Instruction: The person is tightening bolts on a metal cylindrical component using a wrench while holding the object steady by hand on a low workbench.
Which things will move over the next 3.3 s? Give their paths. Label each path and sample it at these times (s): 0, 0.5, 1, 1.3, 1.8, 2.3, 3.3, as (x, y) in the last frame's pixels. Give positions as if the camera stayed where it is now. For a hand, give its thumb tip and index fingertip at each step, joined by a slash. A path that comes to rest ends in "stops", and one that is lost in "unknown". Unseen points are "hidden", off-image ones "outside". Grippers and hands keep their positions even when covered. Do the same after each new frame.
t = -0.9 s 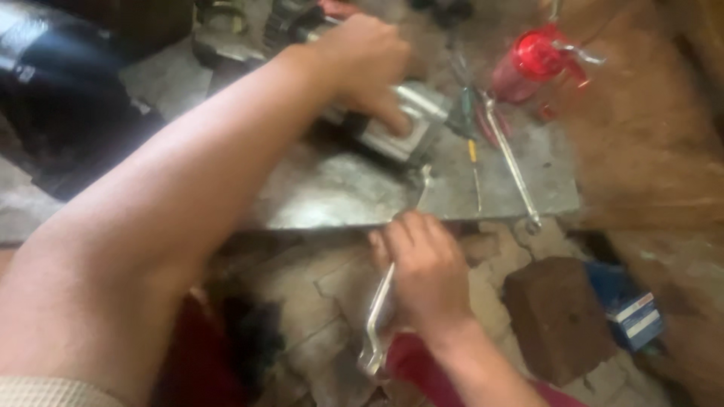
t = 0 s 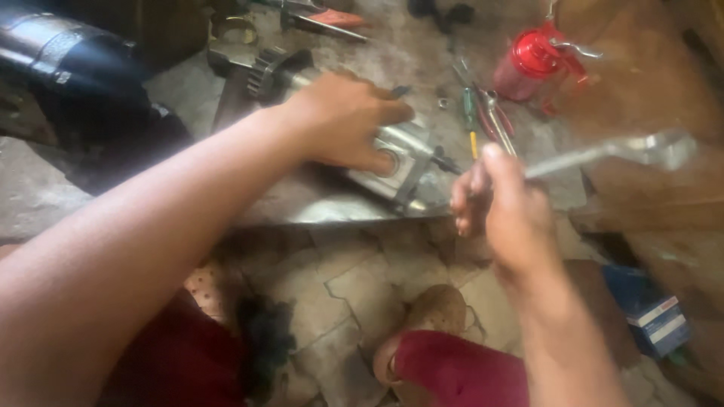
silver offset ring wrench: (554, 165) (527, 114) (386, 291) (490, 206) (378, 285) (381, 272) (590, 202)
silver metal pump body with gear: (348, 130) (343, 126) (343, 117) (348, 118) (350, 117) (345, 115) (342, 116)
right hand: (498, 156)/(482, 190) (469, 118)/(460, 154) (365, 285)/(379, 286) (444, 165)/(436, 202) (376, 285)/(362, 265) (369, 297)/(361, 286) (568, 163)/(549, 174)

